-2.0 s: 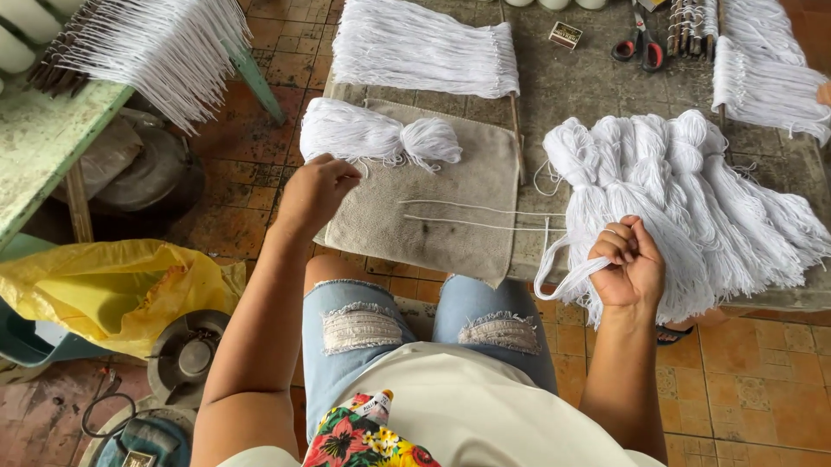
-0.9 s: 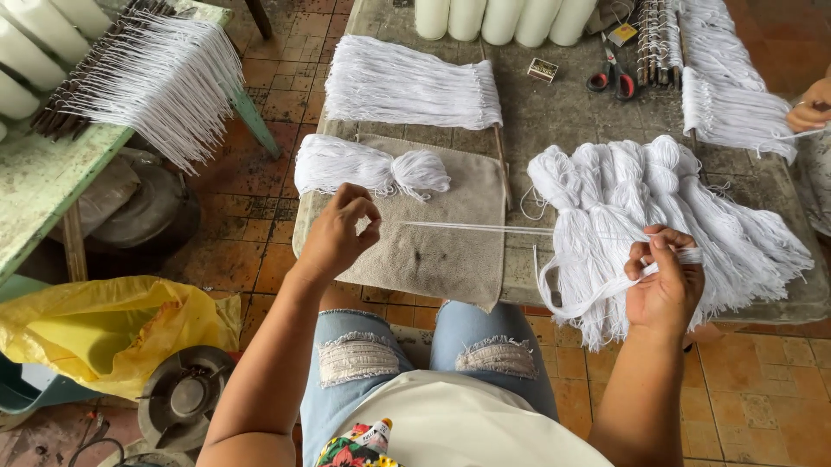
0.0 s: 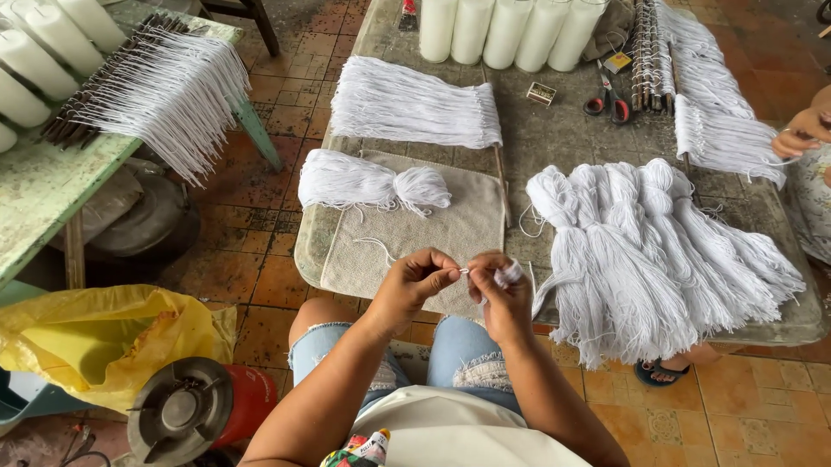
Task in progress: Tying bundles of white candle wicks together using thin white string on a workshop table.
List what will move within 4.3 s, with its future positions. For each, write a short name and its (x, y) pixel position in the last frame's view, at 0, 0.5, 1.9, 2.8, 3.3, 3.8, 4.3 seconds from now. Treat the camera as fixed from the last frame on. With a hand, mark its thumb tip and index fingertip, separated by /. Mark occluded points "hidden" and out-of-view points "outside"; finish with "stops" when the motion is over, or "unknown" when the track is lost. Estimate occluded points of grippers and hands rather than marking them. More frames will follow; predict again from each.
small bunch of white wicks: (509, 275) (494, 279) (480, 287) (572, 270) (525, 237) (502, 252) (493, 237)
thin white wick string: (392, 258) (434, 268) (463, 270) hidden hidden hidden hidden
left hand: (462, 271)/(459, 271) (451, 267)/(448, 265) (467, 268)/(465, 265) (464, 301)/(457, 306) (388, 198)/(406, 174) (387, 196)/(402, 171) (386, 202)/(397, 165)
right hand: (476, 270)/(472, 269) (460, 279)/(464, 278) (494, 260)/(491, 273) (696, 218)/(653, 190) (457, 198)/(460, 194) (423, 220)/(426, 211) (491, 205)/(490, 204)

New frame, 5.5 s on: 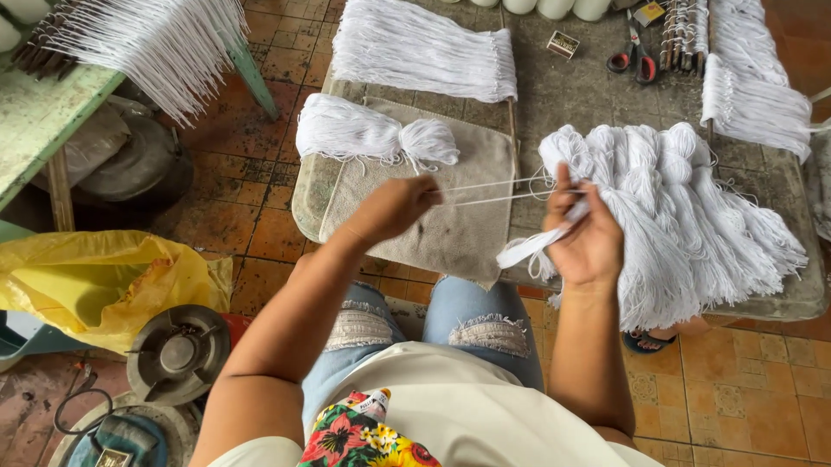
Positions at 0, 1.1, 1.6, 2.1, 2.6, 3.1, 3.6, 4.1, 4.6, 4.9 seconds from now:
small bunch of white wicks: (551, 237) (558, 247) (614, 210) (494, 186) (501, 180) (479, 177) (490, 179) (474, 198) (567, 185) (642, 137)
thin white wick string: (493, 192) (476, 212) (493, 155) (390, 184) (454, 164) (443, 163) (449, 169) (457, 178) (499, 157) hidden
left hand: (437, 200)/(436, 201) (387, 216)/(383, 214) (361, 175)/(358, 172) (458, 165)/(465, 147) (451, 170)/(449, 170) (438, 160)/(434, 158) (446, 171)/(443, 170) (462, 178)/(458, 175) (433, 166)/(435, 161) (411, 165)/(417, 164)
right hand: (587, 189)/(584, 191) (611, 197)/(603, 197) (667, 141)/(685, 125) (452, 169)/(471, 131) (476, 161)/(490, 132) (449, 170)/(448, 168) (456, 171)/(457, 165) (491, 166)/(486, 183) (676, 115)/(681, 84) (629, 106)/(624, 88)

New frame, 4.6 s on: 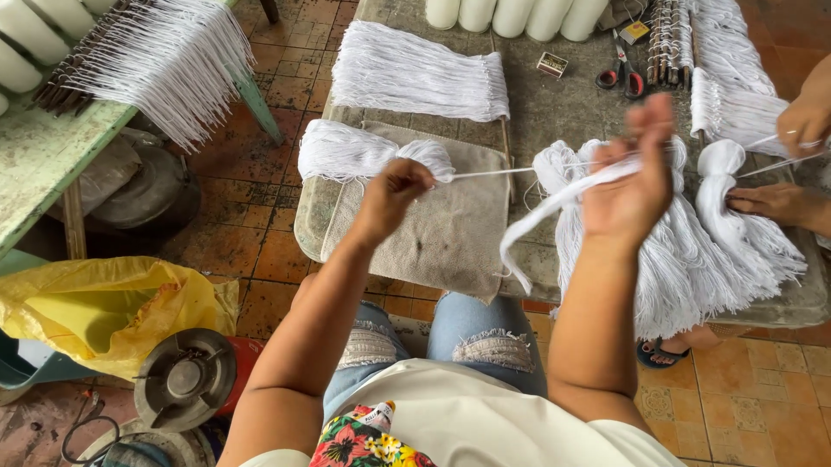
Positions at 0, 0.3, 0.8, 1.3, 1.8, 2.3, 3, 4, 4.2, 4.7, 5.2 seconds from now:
small bunch of white wicks: (561, 197) (628, 149) (503, 209) (509, 209) (506, 209) (505, 209) (503, 209) (587, 223) (665, 261) (524, 202) (552, 245)
thin white wick string: hidden hidden hidden hidden hidden hidden hidden (498, 180) (552, 212) (478, 204) (477, 199)
left hand: (430, 183)/(432, 178) (409, 183)/(415, 182) (424, 187)/(420, 184) (424, 179)/(421, 178) (424, 179)/(420, 177) (425, 181)/(423, 179) (417, 173)/(414, 174) (400, 165)/(404, 163) (402, 169)/(404, 164) (456, 192)/(455, 190) (467, 199)/(464, 197)
right hand: (660, 126)/(663, 97) (613, 120)/(608, 103) (434, 184)/(435, 176) (434, 181)/(433, 178) (433, 177)/(432, 177) (430, 177)/(431, 178) (420, 183)/(424, 166) (601, 190)/(611, 187) (703, 218)/(712, 221) (500, 210)/(501, 205) (484, 206)/(488, 202)

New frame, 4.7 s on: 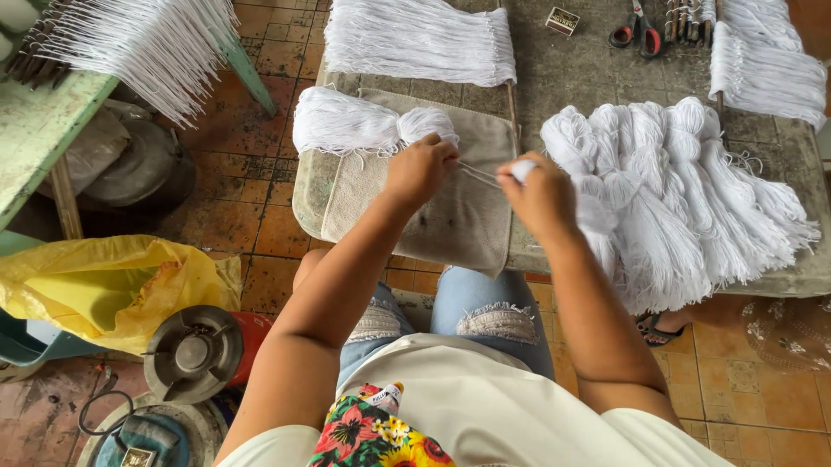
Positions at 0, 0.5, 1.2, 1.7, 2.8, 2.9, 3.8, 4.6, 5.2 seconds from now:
small bunch of white wicks: (526, 171) (555, 216) (605, 196) (628, 157) (463, 221) (452, 220) (495, 180) (491, 171) (653, 125)
thin white wick string: (478, 174) (476, 169) (508, 128) (463, 139) (450, 174) (466, 202) (448, 168) (393, 201) hidden
left hand: (454, 162)/(453, 160) (466, 169)/(463, 167) (382, 125)/(383, 113) (294, 147)/(293, 151) (450, 176)/(450, 173) (458, 195)/(458, 196) (445, 170)/(442, 168) (479, 197)/(489, 213) (428, 154)/(432, 150)
right hand: (501, 180)/(502, 175) (484, 176)/(488, 172) (638, 137)/(652, 128) (589, 132)/(638, 97) (459, 170)/(451, 168) (447, 180)/(429, 188) (452, 173)/(453, 170) (439, 178)/(483, 89) (625, 87)/(628, 71)

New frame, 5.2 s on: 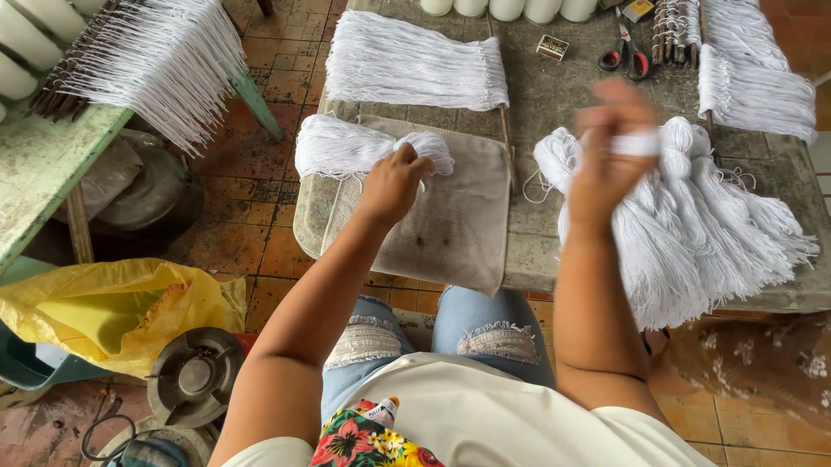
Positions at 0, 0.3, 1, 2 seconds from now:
small bunch of white wicks: (630, 145) (466, 166) (463, 167) (454, 166)
right hand: (601, 111)/(603, 96) (446, 176)/(438, 167) (421, 181)/(428, 170) (415, 175)/(416, 165)

